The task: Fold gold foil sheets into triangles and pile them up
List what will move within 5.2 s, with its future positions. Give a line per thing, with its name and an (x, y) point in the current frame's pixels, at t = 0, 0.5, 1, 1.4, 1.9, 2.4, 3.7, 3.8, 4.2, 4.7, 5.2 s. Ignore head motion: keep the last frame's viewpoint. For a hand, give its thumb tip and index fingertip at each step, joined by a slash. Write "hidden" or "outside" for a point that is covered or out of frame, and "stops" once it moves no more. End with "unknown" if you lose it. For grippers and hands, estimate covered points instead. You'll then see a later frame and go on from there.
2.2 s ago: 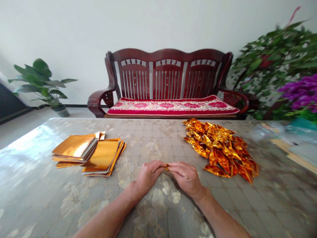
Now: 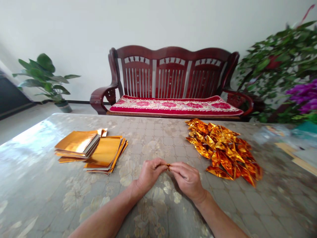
right hand: (173, 170)/(167, 169) (172, 170)/(166, 170) (177, 166)/(167, 162) (176, 166)/(168, 164) (177, 165)/(170, 164) (176, 167)/(169, 166) (172, 166)/(168, 167) (172, 166)/(168, 168) (172, 168)/(168, 170) (171, 169)/(167, 165) (174, 167)/(166, 165)

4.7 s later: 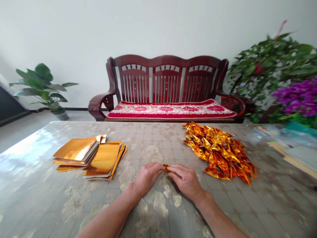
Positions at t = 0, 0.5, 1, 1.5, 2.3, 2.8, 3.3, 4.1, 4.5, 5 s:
left hand: (163, 170)/(165, 172) (162, 169)/(164, 171) (163, 172)/(168, 170) (161, 168)/(165, 164) (162, 170)/(167, 164) (163, 169)/(168, 166) (159, 165)/(162, 166) (156, 163)/(160, 153) (160, 169)/(163, 169) (163, 174)/(165, 174)
right hand: (170, 172)/(166, 169) (173, 170)/(165, 169) (175, 170)/(167, 170) (173, 170)/(168, 169) (169, 168)/(168, 170) (171, 170)/(170, 171) (179, 163)/(175, 163) (176, 168)/(172, 169) (175, 169)/(172, 171) (173, 174)/(169, 174)

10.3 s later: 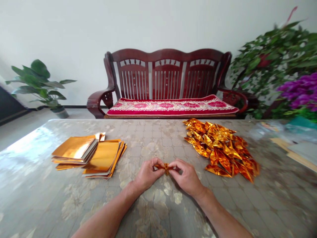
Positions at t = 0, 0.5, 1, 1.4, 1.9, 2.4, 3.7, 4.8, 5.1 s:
left hand: (164, 170)/(164, 169) (164, 170)/(164, 169) (163, 171)/(166, 173) (162, 169)/(164, 172) (163, 165)/(165, 169) (161, 166)/(165, 166) (163, 169)/(168, 166) (162, 167)/(168, 161) (160, 167)/(167, 161)
right hand: (171, 169)/(168, 169) (170, 171)/(167, 168) (170, 171)/(167, 172) (175, 172)/(168, 171) (177, 168)/(169, 170) (175, 168)/(167, 167) (178, 167)/(170, 168) (171, 167)/(170, 168) (168, 165)/(167, 166)

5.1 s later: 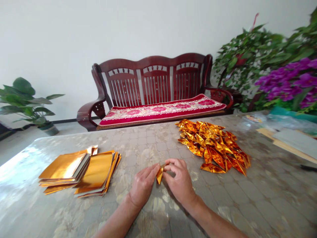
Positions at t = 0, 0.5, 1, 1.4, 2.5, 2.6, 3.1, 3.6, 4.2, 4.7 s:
folded gold foil piece: (160, 174) (160, 175) (157, 166) (159, 169) (163, 172) (162, 171) (161, 172) (162, 174) (162, 179) (161, 172)
left hand: (156, 174)/(162, 166) (158, 174)/(162, 167) (158, 170)/(160, 172) (158, 173)/(159, 162) (158, 174)/(163, 174) (158, 174)/(162, 174) (157, 175)/(162, 176) (157, 176)/(161, 178) (158, 180)/(161, 188) (156, 174)/(159, 179)
right hand: (164, 170)/(162, 172) (164, 171)/(164, 174) (176, 170)/(165, 166) (173, 169)/(166, 172) (171, 171)/(166, 174) (171, 171)/(166, 174) (169, 173)/(164, 175) (168, 174)/(163, 176) (167, 177)/(162, 181) (167, 172)/(160, 174)

